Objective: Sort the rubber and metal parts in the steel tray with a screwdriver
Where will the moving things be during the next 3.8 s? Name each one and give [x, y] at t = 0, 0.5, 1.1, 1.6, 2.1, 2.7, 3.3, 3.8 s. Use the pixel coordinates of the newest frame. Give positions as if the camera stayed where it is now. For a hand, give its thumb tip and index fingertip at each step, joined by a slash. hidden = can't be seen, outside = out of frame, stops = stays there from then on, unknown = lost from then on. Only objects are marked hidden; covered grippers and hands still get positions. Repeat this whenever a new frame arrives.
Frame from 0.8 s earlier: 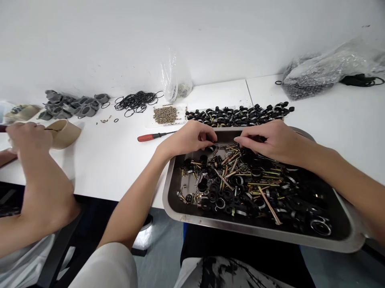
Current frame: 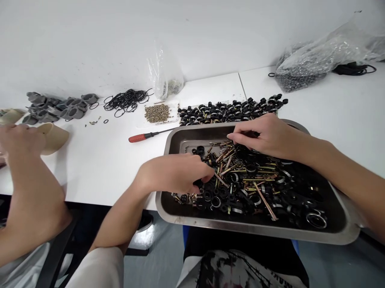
black rubber-lined metal clamp: [199, 184] [194, 138] [196, 131] [197, 132] [199, 134] [198, 135] [195, 133] [194, 141]
left hand: [195, 190]/[202, 187] [198, 147]/[199, 135] [203, 117]/[199, 128] [204, 122]/[201, 130] [206, 125]/[202, 132] [207, 126]/[203, 134] [197, 140]/[200, 136] [191, 143]/[197, 143]
right hand: [229, 138]/[241, 146] [230, 136]/[238, 144] [230, 135]/[241, 145] [233, 126]/[246, 138] [229, 136]/[240, 146] [237, 181]/[214, 153] [232, 169]/[214, 144] [230, 132]/[226, 137]

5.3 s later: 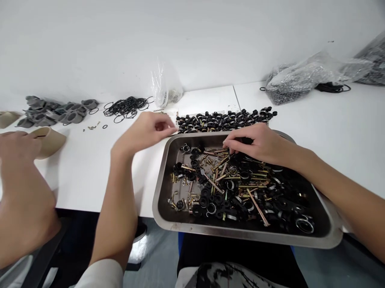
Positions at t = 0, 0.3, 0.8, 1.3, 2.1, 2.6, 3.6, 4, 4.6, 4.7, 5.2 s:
red-handled screwdriver: hidden [147, 142] [122, 87] [184, 121] [197, 131] [201, 133] [205, 137] [204, 136] [202, 132] [202, 132] [144, 100]
left hand: [177, 131]/[174, 134] [148, 149]/[143, 145] [115, 74]/[111, 93] [173, 93]/[176, 104] [194, 103]/[189, 115] [201, 107]/[194, 116] [205, 115]/[198, 116] [205, 111]/[198, 116] [201, 107]/[194, 114] [200, 107]/[195, 115] [117, 72]/[128, 83]
right hand: [225, 144]/[224, 151] [225, 144]/[223, 151] [225, 159]/[220, 159] [226, 177]/[223, 171] [234, 165]/[223, 165] [237, 164]/[235, 170] [239, 162]/[240, 169] stops

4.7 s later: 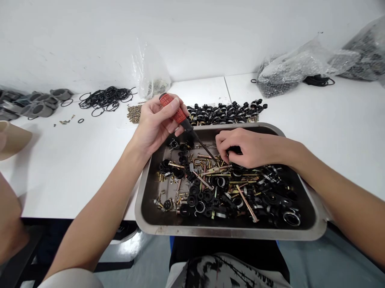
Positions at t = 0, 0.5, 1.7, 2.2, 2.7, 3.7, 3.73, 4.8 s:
red-handled screwdriver: [188, 126] [116, 86] [178, 118] [192, 129] [193, 131] [92, 83] [89, 85] [120, 89]
left hand: [184, 95]/[179, 105] [69, 44]/[92, 63] [157, 86]/[161, 94] [191, 109]/[186, 111] [195, 112]/[187, 113] [54, 54]/[68, 75] [51, 57]/[65, 78] [90, 63]/[99, 74]
right hand: [229, 157]/[230, 164] [227, 158]/[229, 165] [229, 157]/[230, 164] [230, 157]/[231, 164] [230, 156]/[232, 164] [228, 157]/[231, 163] [228, 157]/[231, 163] [232, 150]/[233, 161]

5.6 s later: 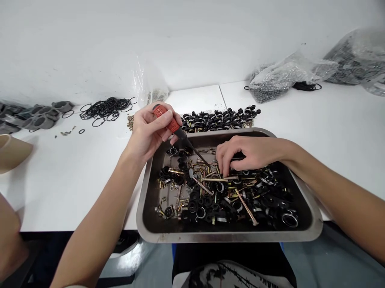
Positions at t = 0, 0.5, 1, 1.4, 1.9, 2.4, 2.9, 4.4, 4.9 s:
red-handled screwdriver: [181, 134] [190, 143] [190, 147] [185, 141] [191, 136] [193, 137] [194, 138] [97, 111] [102, 106]
left hand: [177, 109]/[172, 116] [188, 122]/[183, 125] [185, 126]/[184, 128] [178, 115]/[178, 121] [187, 114]/[181, 120] [188, 116]/[183, 121] [191, 119]/[186, 123] [72, 92]/[69, 116] [87, 90]/[83, 114]
right hand: [231, 168]/[229, 182] [237, 171]/[244, 187] [237, 171]/[242, 185] [225, 153]/[227, 164] [225, 141]/[225, 153] stops

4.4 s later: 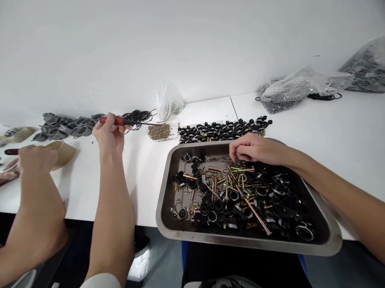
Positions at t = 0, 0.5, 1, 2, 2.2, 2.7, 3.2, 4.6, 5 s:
red-handled screwdriver: [129, 122] [134, 119] [207, 146] [201, 145] [205, 145] [207, 148] [207, 148] [135, 123] [135, 116]
left hand: [115, 110]/[109, 127] [126, 108]/[119, 125] [201, 130]/[199, 131] [198, 124]/[193, 130] [203, 127]/[196, 131] [205, 131]/[200, 133] [203, 131]/[199, 133] [124, 111]/[121, 119] [122, 105]/[121, 117]

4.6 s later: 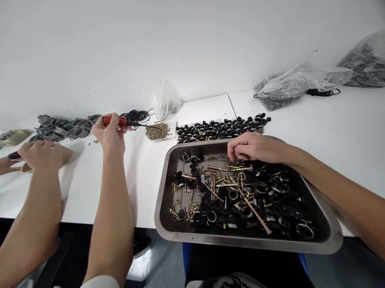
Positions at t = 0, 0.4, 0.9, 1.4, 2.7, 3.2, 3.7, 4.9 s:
red-handled screwdriver: [131, 123] [131, 117] [207, 143] [189, 132] [192, 135] [191, 134] [201, 141] [202, 137]
left hand: [120, 111]/[117, 119] [117, 105]/[117, 117] [199, 129]/[196, 128] [178, 116]/[179, 120] [180, 117]/[182, 121] [180, 116]/[181, 121] [194, 124]/[192, 127] [196, 123]/[191, 126]
right hand: [235, 152]/[235, 163] [235, 151]/[235, 163] [233, 149]/[235, 161] [249, 175]/[238, 165] [240, 171]/[235, 169] [247, 174]/[242, 176] [248, 183]/[262, 184] [254, 185]/[263, 184]

